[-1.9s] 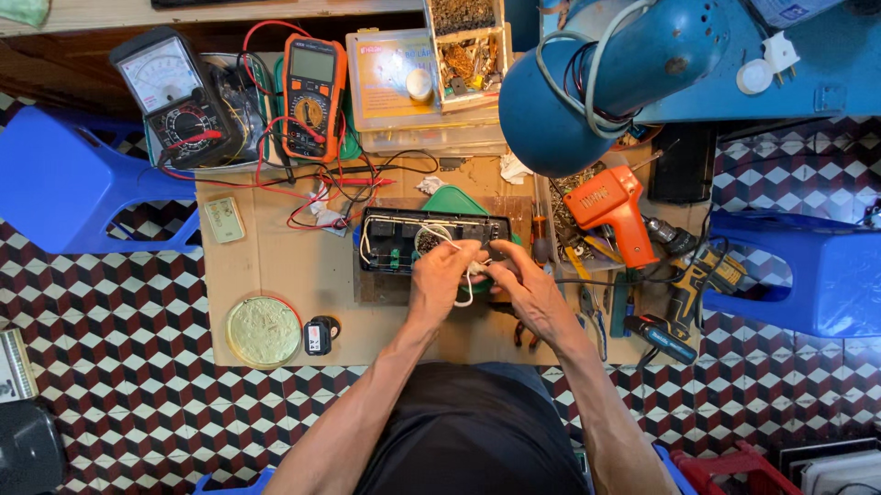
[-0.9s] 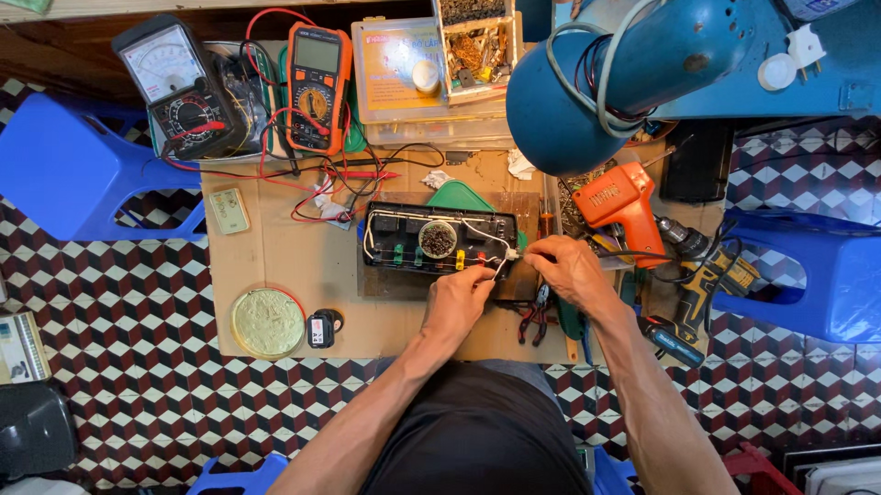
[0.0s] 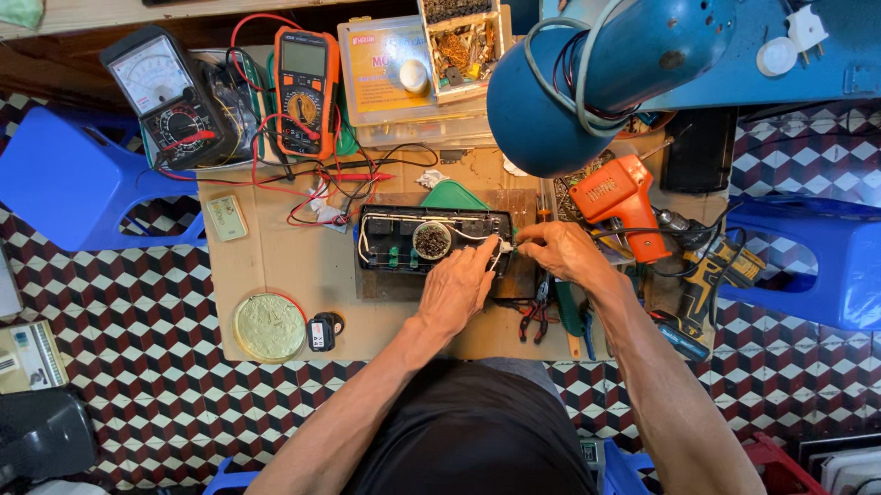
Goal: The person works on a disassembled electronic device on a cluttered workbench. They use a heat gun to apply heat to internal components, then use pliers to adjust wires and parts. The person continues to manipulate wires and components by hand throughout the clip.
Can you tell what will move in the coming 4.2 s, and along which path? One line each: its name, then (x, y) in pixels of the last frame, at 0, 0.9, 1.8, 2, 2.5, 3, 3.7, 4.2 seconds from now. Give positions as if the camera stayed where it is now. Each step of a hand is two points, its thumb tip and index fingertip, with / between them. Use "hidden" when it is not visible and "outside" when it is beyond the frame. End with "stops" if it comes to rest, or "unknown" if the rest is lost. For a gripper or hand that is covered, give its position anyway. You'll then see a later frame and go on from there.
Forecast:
black open power strip casing: (435, 241) (432, 240) (432, 238) (431, 237) (436, 238) (431, 242) (407, 271) (407, 271)
black power cord with white wire ends: (505, 247) (503, 248) (501, 245) (499, 246) (501, 249) (501, 253) (494, 262) (513, 267)
left hand: (490, 273)/(490, 238) (451, 254)/(451, 258) (457, 238)/(447, 238) (455, 235)/(446, 234) (448, 229)/(442, 213) (460, 238)/(464, 235) (477, 250)/(477, 242) (504, 246)/(506, 243)
right hand: (521, 247)/(520, 238) (519, 248)/(522, 238) (468, 249)/(471, 236) (462, 242)/(469, 238) (468, 239)/(474, 239) (469, 243)/(474, 241) (494, 245)/(483, 238) (534, 238)/(529, 227)

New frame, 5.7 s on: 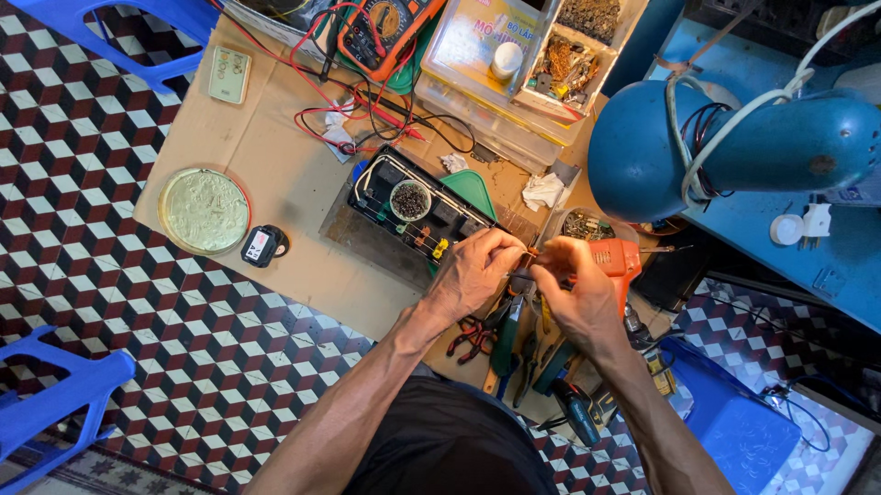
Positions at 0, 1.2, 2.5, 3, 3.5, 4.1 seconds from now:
black power cord with white wire ends: (512, 275) (487, 287) (490, 266) stops
left hand: (517, 252)/(517, 249) (484, 262)/(487, 256) (467, 221)/(467, 218) (465, 222)/(467, 219) (463, 223)/(467, 220) (466, 230)/(472, 229)
right hand: (539, 269)/(546, 254) (503, 254)/(501, 260) (484, 212)/(485, 205) (481, 211)/(484, 206) (482, 212)/(479, 200) (474, 221)/(476, 215)

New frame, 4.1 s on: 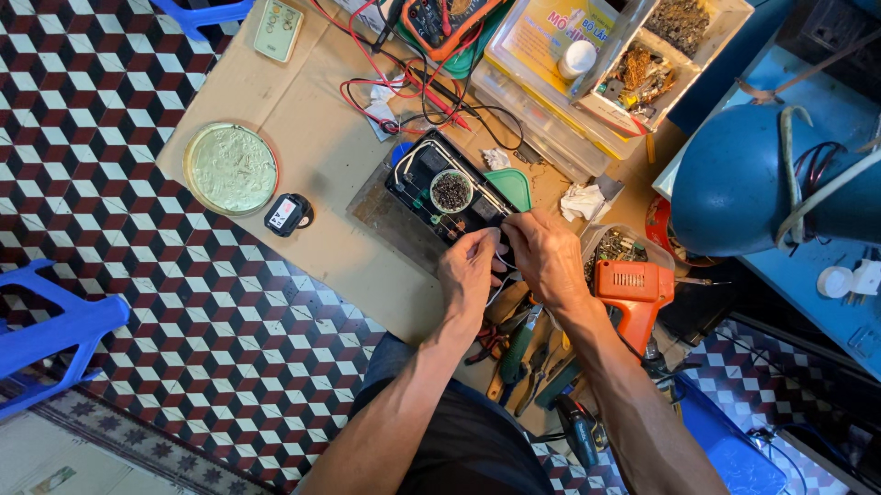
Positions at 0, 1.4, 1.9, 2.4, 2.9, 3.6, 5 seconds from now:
right hand: (507, 228)/(509, 222) (526, 232)/(525, 222) (518, 223)/(522, 218) stops

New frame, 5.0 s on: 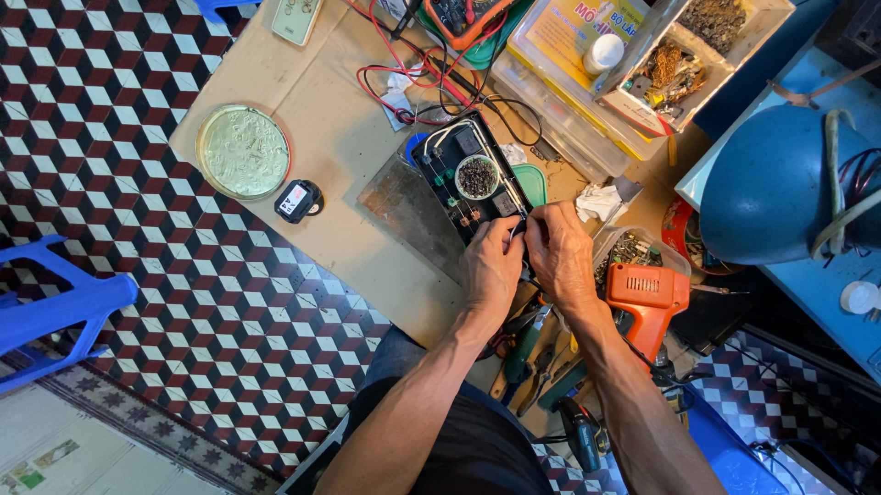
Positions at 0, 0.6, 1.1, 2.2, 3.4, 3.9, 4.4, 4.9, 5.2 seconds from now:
black power cord with white wire ends: (524, 279) (525, 279) (520, 280) (528, 283) (525, 287) (522, 284) (517, 285) (509, 282) (506, 283)
left hand: (519, 235)/(515, 217) (519, 236)/(514, 218) (511, 233)/(512, 221) (517, 237)/(514, 226) (514, 238)/(508, 226) (514, 233)/(513, 223) (514, 232)/(512, 222) (507, 221)/(509, 223) (504, 221)/(504, 227)
right hand: (529, 222)/(536, 216) (524, 223)/(530, 218) (539, 229)/(539, 223) (531, 221)/(535, 220) (526, 223)/(529, 225) (527, 223)/(530, 222) (530, 233)/(533, 230) (525, 227)/(527, 229) (550, 237)/(546, 235)

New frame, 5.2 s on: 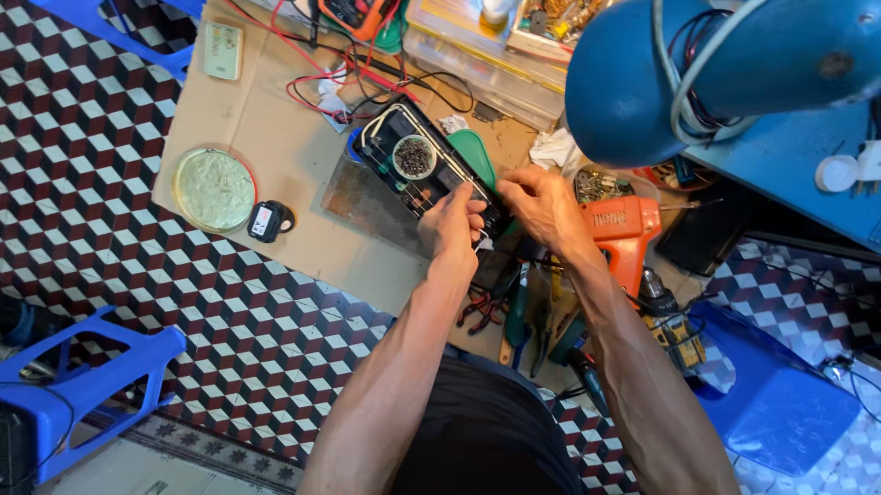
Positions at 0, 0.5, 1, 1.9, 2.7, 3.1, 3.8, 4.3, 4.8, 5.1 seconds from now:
metal scissors with loop handles: hidden hidden hidden (533, 182) (530, 193) (525, 208) stops
right hand: (507, 187)/(507, 187) (563, 327)/(564, 325) (550, 320)/(557, 320) (514, 174)/(506, 169) (510, 181)/(505, 180) (511, 196)/(506, 193) stops

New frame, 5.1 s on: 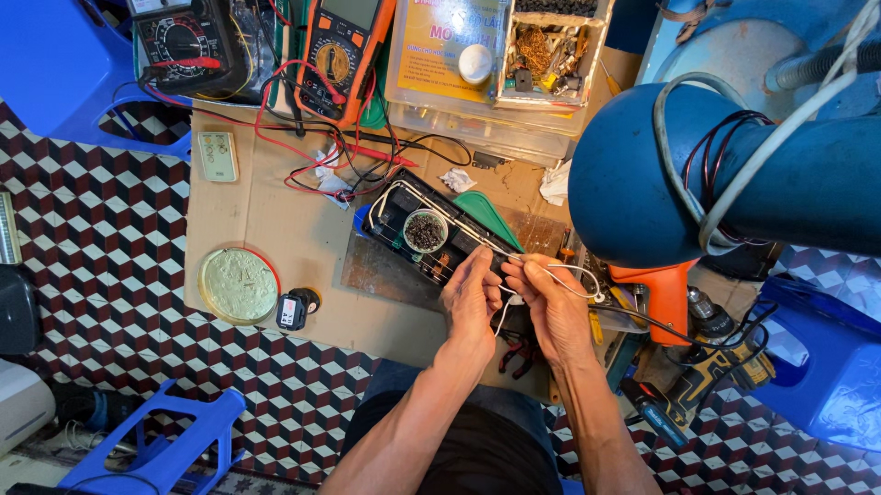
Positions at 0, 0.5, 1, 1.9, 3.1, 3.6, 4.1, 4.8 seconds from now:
metal scissors with loop handles: (552, 272) (546, 281) (527, 295) (551, 268) (523, 298) (540, 248) (511, 230) (510, 227)
left hand: (484, 253)/(487, 249) (481, 252)/(487, 252) (474, 249)/(488, 262) (476, 251)/(486, 261) (474, 253)/(487, 256) (476, 256)/(487, 253) (479, 269)/(477, 240) (488, 275)/(480, 252)
right hand: (534, 266)/(526, 257) (523, 274)/(515, 264) (507, 285)/(502, 274) (518, 255)/(509, 252) (493, 288)/(490, 271) (530, 253)/(521, 257) (497, 241)/(506, 251) (497, 239)/(510, 238)

